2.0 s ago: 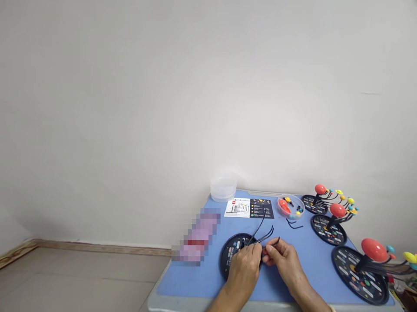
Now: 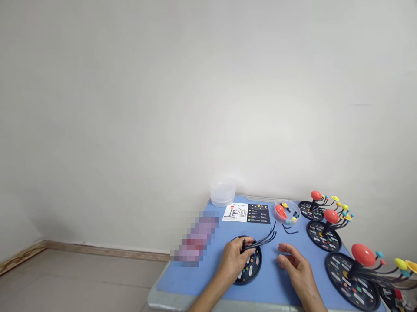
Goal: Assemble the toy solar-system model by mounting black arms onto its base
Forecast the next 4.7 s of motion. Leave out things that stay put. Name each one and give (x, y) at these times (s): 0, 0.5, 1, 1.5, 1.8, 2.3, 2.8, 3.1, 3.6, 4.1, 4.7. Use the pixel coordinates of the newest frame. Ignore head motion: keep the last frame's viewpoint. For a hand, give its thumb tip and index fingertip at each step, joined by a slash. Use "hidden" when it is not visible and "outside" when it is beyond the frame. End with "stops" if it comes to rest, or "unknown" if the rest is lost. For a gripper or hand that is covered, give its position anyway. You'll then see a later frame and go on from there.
long curved black arm: (266, 242) (266, 242) (266, 242) (272, 246) (270, 247) (269, 248) (270, 246) (270, 248) (270, 248) (273, 250) (275, 249)
left hand: (252, 250)/(256, 243) (252, 247)/(255, 243) (254, 247)/(255, 252) (255, 244)/(255, 251) (255, 245)/(256, 251) (256, 246)/(256, 254) (256, 247)/(256, 252) (256, 246)/(255, 255) (256, 246)/(256, 255) (256, 246)/(257, 246) (256, 243)/(256, 238)
right hand: (278, 255)/(278, 247) (278, 253)/(278, 246) (278, 251)/(280, 242) (274, 243)/(274, 237) (273, 240)/(272, 238) (274, 242)/(273, 246) (276, 241)/(274, 245) (276, 243)/(273, 243) (277, 247)/(274, 244) (278, 251)/(275, 249) (295, 238)/(289, 235)

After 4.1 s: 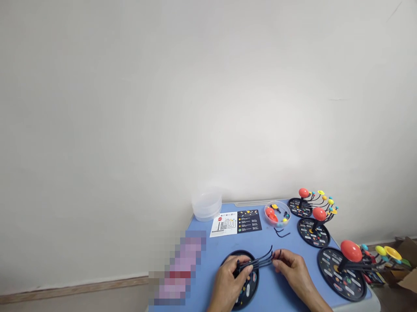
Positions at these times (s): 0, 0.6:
left hand: (250, 263)/(251, 262) (250, 261)/(249, 254)
right hand: (273, 262)/(270, 260) (288, 243)/(282, 240)

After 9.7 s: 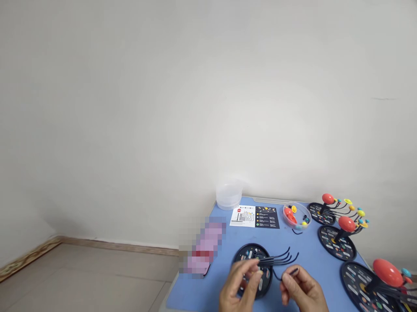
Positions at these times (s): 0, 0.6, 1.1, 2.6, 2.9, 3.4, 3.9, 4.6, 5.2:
curved black arm: (283, 277) (273, 265) (273, 262) (270, 269) (268, 268) (268, 268) (269, 264) stops
left hand: (258, 270)/(258, 263) (256, 255)/(258, 253) (257, 255)/(256, 256) (264, 270)/(265, 265) (265, 267)/(264, 269) (262, 270)/(263, 265) (262, 268)/(260, 264) (260, 267)/(259, 265) (258, 266)/(260, 265)
right hand: (284, 274)/(282, 283) (279, 266)/(276, 273) (278, 260)/(275, 267) (269, 270)/(268, 278) (266, 270)/(266, 269) (264, 267)/(265, 270) (263, 266)/(263, 270) stops

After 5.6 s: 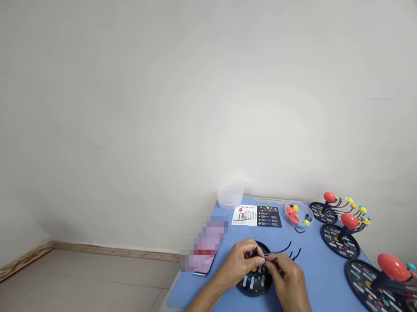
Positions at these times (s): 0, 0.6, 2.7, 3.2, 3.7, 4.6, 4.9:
left hand: (263, 262)/(264, 262) (264, 259)/(263, 261) (257, 243)/(257, 238) (255, 239)/(255, 245) (248, 238)/(257, 244) (261, 248)/(262, 250) (261, 248)/(263, 251)
right hand: (268, 261)/(263, 263) (269, 258)/(266, 267) (297, 211)/(300, 207) (298, 211)/(301, 206) (295, 210)/(300, 206) (268, 248)/(257, 244) (269, 251)/(258, 248)

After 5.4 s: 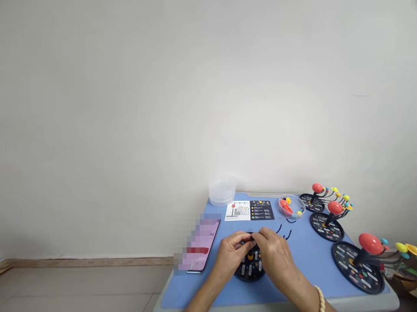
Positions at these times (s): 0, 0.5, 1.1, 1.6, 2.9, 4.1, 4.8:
small black connector: (251, 236) (254, 236) (255, 240) (254, 240) (259, 243) (266, 250) (269, 256)
short black arm: hidden hidden hidden hidden (267, 257) (272, 262) (275, 258)
left hand: (256, 240)/(257, 241) (254, 239)/(256, 238) (254, 242)/(257, 244) (254, 241)/(257, 245) (259, 247)/(262, 241) (269, 246)/(260, 265) (271, 254)/(262, 274)
right hand: (265, 243)/(254, 244) (262, 240)/(254, 243) (290, 237)/(283, 228) (303, 210)/(299, 213) (264, 256)/(268, 264) (274, 266)/(270, 265) (275, 260)/(272, 264)

